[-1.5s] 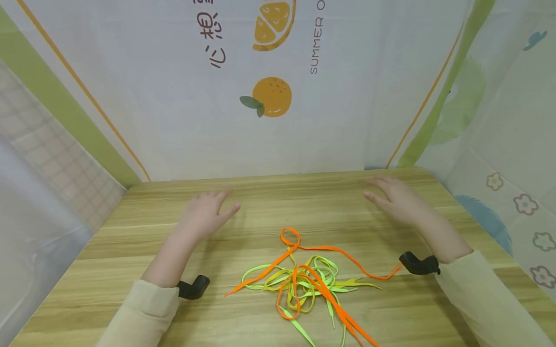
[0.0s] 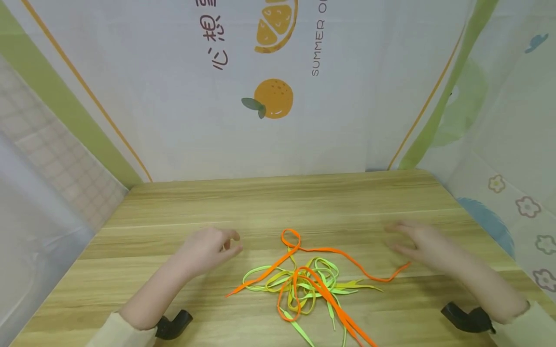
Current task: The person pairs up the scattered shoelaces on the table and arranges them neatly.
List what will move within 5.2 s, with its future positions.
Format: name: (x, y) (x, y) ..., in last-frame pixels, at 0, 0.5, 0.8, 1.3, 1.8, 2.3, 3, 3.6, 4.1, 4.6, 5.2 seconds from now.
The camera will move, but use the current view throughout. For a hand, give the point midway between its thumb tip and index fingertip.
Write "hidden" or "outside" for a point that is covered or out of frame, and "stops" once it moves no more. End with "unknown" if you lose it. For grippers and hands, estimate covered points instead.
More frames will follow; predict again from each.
orange shoelace: (299, 248) (299, 248) (299, 248) (299, 247) (298, 248) (298, 247) (298, 248) (295, 247) (303, 243) (305, 222) (303, 205)
left hand: (236, 246) (238, 276) (236, 289) (232, 293) (234, 292) (232, 289) (234, 269) (221, 250) (203, 237) (188, 226) (184, 213)
right hand: (384, 238) (391, 262) (392, 268) (394, 270) (396, 272) (398, 273) (395, 259) (405, 238) (418, 223) (427, 209) (420, 197)

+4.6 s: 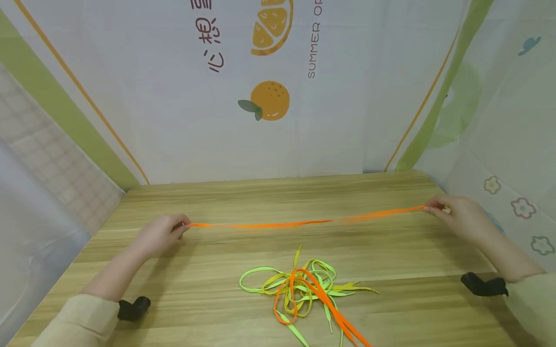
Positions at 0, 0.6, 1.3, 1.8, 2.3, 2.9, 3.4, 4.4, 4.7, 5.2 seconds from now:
orange shoelace: (302, 224) (300, 207) (295, 196) (291, 193) (290, 194) (290, 199) stops
left hand: (185, 229) (181, 216) (182, 202) (182, 201) (182, 201) (186, 205) (184, 205) stops
right hand: (423, 210) (417, 198) (400, 188) (393, 187) (388, 187) (386, 190) stops

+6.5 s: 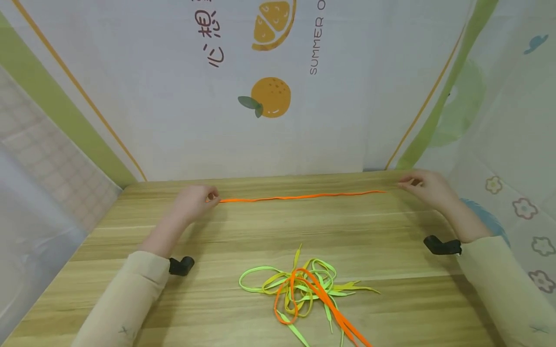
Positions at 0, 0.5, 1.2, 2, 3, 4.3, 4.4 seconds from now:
orange shoelace: (292, 294) (292, 294) (292, 294) (292, 294) (337, 315) (334, 318) (333, 318)
left hand: (214, 200) (244, 212) (281, 239) (305, 288) (326, 312) stops
right hand: (395, 183) (385, 198) (363, 237) (365, 300) (377, 343) stops

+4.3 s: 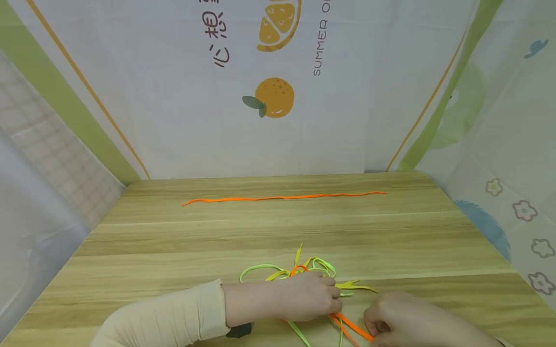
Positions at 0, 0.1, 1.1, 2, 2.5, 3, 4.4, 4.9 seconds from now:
orange shoelace: (334, 316) (334, 316) (289, 295) (289, 308) (273, 304) (278, 291) (287, 241) (287, 227)
left hand: (325, 313) (324, 312) (315, 272) (272, 231) (249, 209) (218, 192) (169, 166) (163, 166)
right hand: (381, 343) (381, 342) (381, 322) (384, 278) (383, 264) (391, 248) (415, 205) (409, 193)

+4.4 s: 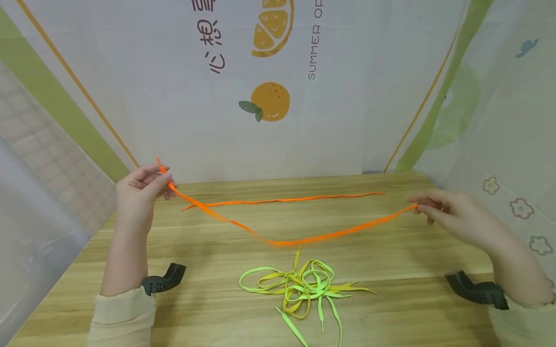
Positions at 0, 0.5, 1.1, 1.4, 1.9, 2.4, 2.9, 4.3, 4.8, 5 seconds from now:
orange shoelace: (282, 243) (283, 229) (286, 204) (288, 196) (292, 197) (293, 198) (291, 198) (288, 202) stops
left hand: (166, 171) (161, 172) (161, 181) (166, 189) (175, 195) (183, 201) (185, 202) (185, 208) stops
right hand: (411, 205) (406, 193) (410, 187) (408, 185) (404, 184) (399, 188) (391, 190) (380, 196) stops

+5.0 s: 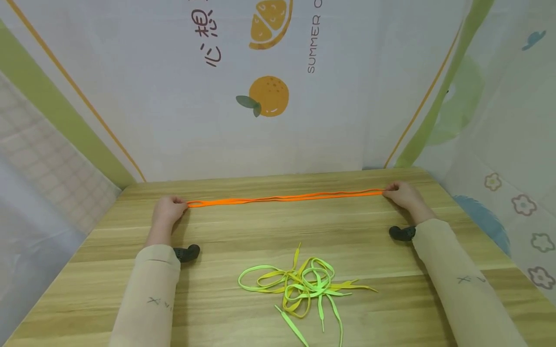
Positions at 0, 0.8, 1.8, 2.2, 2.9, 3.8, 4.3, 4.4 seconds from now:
left hand: (180, 205) (179, 204) (210, 192) (225, 194) (258, 213) (288, 252) (286, 264) (286, 265)
right hand: (382, 192) (384, 191) (373, 191) (368, 197) (353, 220) (356, 280) (356, 289) (357, 289)

